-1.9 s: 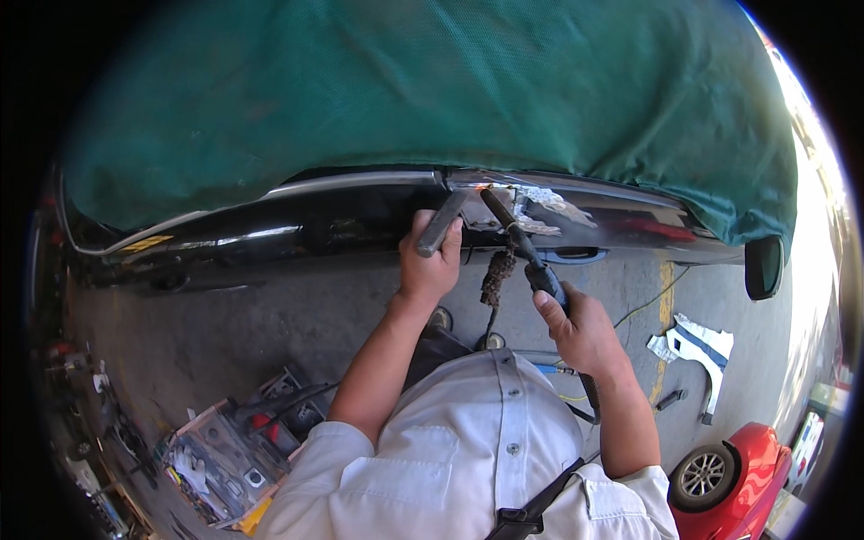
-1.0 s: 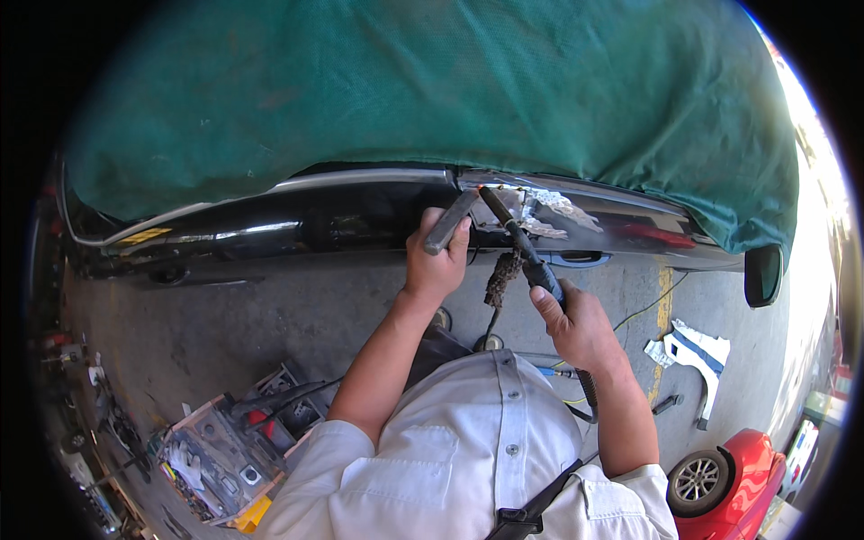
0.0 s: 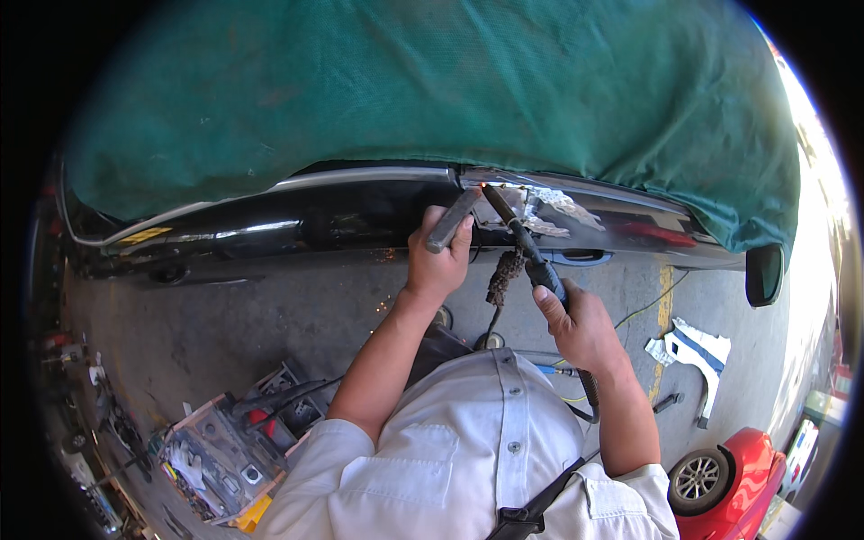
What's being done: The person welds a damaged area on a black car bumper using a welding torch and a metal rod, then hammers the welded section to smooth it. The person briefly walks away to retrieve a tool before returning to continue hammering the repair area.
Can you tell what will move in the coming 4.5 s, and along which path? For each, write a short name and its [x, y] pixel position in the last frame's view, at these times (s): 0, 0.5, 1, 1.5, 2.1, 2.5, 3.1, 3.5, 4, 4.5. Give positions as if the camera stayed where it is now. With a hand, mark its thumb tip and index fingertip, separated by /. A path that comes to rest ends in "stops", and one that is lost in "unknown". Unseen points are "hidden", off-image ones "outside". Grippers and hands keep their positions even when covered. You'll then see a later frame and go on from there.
welding torch: [529, 248] [531, 251] [532, 250] [528, 249] [542, 252] [544, 257] [542, 252] [547, 261] [529, 259] [521, 249]
metal body hammer: [451, 220] [452, 221] [451, 222] [452, 221] [450, 221] [450, 220] [452, 222] [421, 279] [379, 337] [374, 369]
left hand: [470, 219]/[456, 222] [470, 219]/[456, 221] [470, 219]/[455, 222] [471, 220]/[458, 221] [470, 219]/[455, 222] [469, 219]/[456, 221] [470, 221]/[455, 224] [436, 278]/[423, 281] [391, 331]/[378, 329] [387, 370]/[374, 375]
right hand: [536, 288]/[554, 309] [539, 292]/[555, 312] [539, 291]/[556, 313] [535, 287]/[553, 308] [548, 295]/[561, 314] [548, 300]/[562, 318] [549, 298]/[563, 317] [555, 307]/[566, 323] [536, 299]/[553, 313] [525, 288]/[547, 303]

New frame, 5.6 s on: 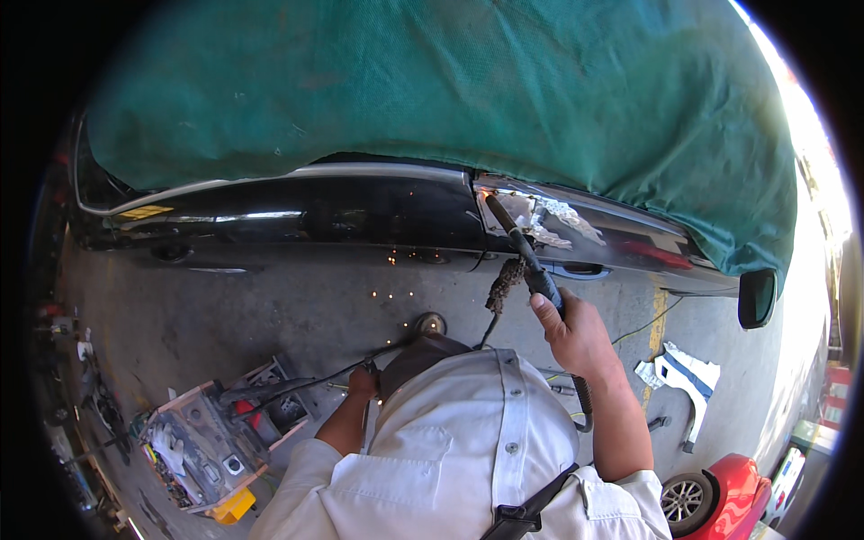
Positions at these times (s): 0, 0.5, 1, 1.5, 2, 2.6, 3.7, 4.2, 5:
welding torch: [529, 258] [525, 252] [528, 255] [525, 252] [529, 255] [526, 253] [525, 253] [532, 256] [571, 332]
metal body hammer: [370, 369] [371, 368] [371, 367] [371, 367] [370, 369] [370, 369] [370, 369] [371, 369] [353, 344]
left hand: [381, 372]/[366, 374] [383, 373]/[368, 375] [382, 373]/[367, 376] [382, 372]/[367, 376] [382, 372]/[368, 375] [382, 374]/[367, 378] [380, 371]/[369, 376] [381, 373]/[368, 376] [366, 347]/[360, 346]
right hand: [533, 295]/[547, 312] [526, 288]/[547, 310] [528, 289]/[544, 308] [528, 288]/[546, 308] [530, 292]/[545, 309] [528, 289]/[544, 308] [526, 289]/[545, 309] [534, 293]/[550, 315] [570, 369]/[580, 375]

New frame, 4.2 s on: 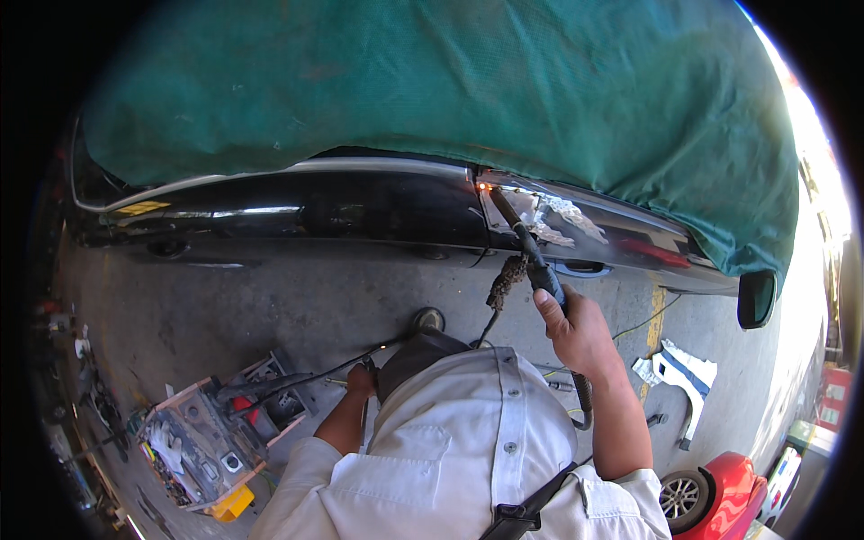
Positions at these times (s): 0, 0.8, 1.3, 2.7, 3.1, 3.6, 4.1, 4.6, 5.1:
welding torch: [535, 254] [572, 330] [576, 339] [518, 282] [517, 282] [470, 296] [384, 398] [396, 384] [367, 391]
metal body hammer: [369, 364] [352, 340] [453, 268] [489, 356] [488, 356] [471, 386] [431, 409] [434, 402] [485, 387]
left hand: [379, 369]/[366, 372] [365, 344]/[358, 342] [465, 275]/[458, 271] [501, 362]/[499, 353] [500, 363]/[495, 353] [482, 396]/[494, 384] [448, 416]/[458, 382] [439, 418]/[448, 358] [441, 460]/[372, 356]
right hand: [537, 291]/[551, 313] [571, 367]/[580, 374] [574, 377]/[582, 369] [520, 320]/[530, 328] [520, 319]/[531, 328] [493, 327]/[501, 310] [452, 355]/[449, 363] [479, 420]/[482, 377] [485, 420]/[485, 395]

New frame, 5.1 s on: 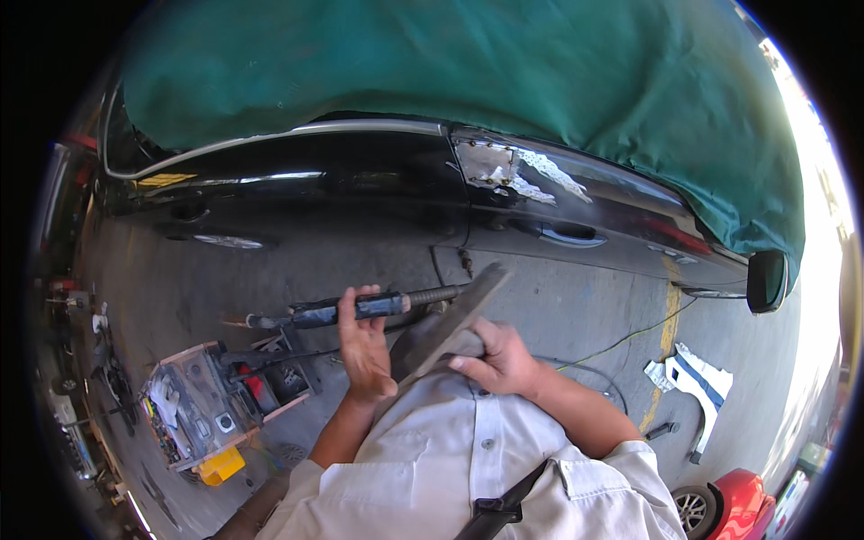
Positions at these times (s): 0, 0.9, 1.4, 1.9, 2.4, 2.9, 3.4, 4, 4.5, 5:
welding torch: [331, 312] [251, 351] [256, 337] [258, 332] [261, 334] [268, 338] [263, 333] [268, 337] [272, 340] [255, 352]
metal body hammer: [452, 328] [499, 203] [512, 213] [503, 203] [505, 218] [496, 200] [489, 189] [501, 184] [492, 164] [518, 253]
left hand: [393, 391]/[344, 287] [259, 342]/[248, 344] [263, 326]/[253, 327] [266, 321]/[256, 322] [268, 321]/[257, 324] [274, 328]/[264, 330] [270, 321]/[258, 322] [275, 326]/[264, 328] [278, 326]/[267, 330] [262, 341]/[250, 346]
right hand: [450, 363]/[454, 338] [490, 222]/[502, 229] [489, 219]/[496, 223] [488, 224]/[496, 231] [482, 216]/[492, 222] [484, 218]/[494, 227] [470, 200]/[482, 201] [479, 192]/[489, 198] [481, 179]/[494, 189] [510, 267]/[520, 280]

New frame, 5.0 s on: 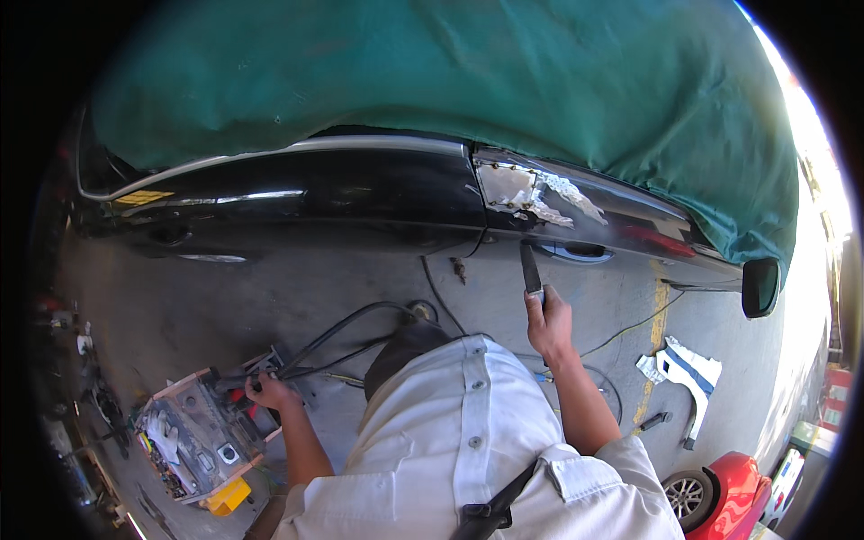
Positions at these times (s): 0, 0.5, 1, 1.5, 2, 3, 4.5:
welding torch: [254, 382] [256, 387] [263, 400] [275, 353] [302, 349] [326, 400] [374, 420]
metal body hammer: [532, 274] [493, 253] [507, 271] [543, 314] [581, 336] [551, 260] [530, 216]
left hand: [260, 370]/[248, 375] [263, 372]/[250, 374] [268, 388]/[256, 389] [277, 341]/[266, 345] [296, 333]/[288, 337] [322, 379]/[320, 385] [365, 407]/[365, 416]
right hand: [526, 290]/[533, 300] [505, 274]/[518, 264] [512, 288]/[534, 281] [549, 335]/[568, 337] [581, 356]/[597, 360] [574, 282]/[588, 257] [567, 228]/[577, 204]

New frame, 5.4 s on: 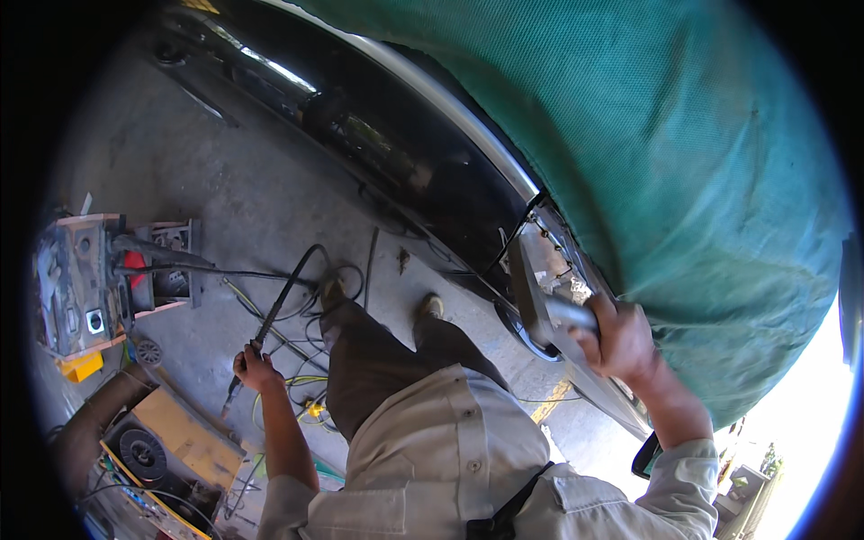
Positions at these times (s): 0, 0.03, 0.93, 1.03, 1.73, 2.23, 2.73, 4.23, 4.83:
metal body hammer: [543, 300] [541, 293] [545, 296] [543, 279] [529, 300] [516, 321] [520, 326] [510, 331] [533, 296]
right hand: [567, 340]/[587, 316] [566, 337]/[587, 314] [569, 330]/[590, 312] [571, 323]/[595, 312] [558, 333]/[583, 316] [547, 349]/[572, 327] [547, 351]/[573, 328] [542, 358]/[569, 336] [558, 330]/[585, 310]

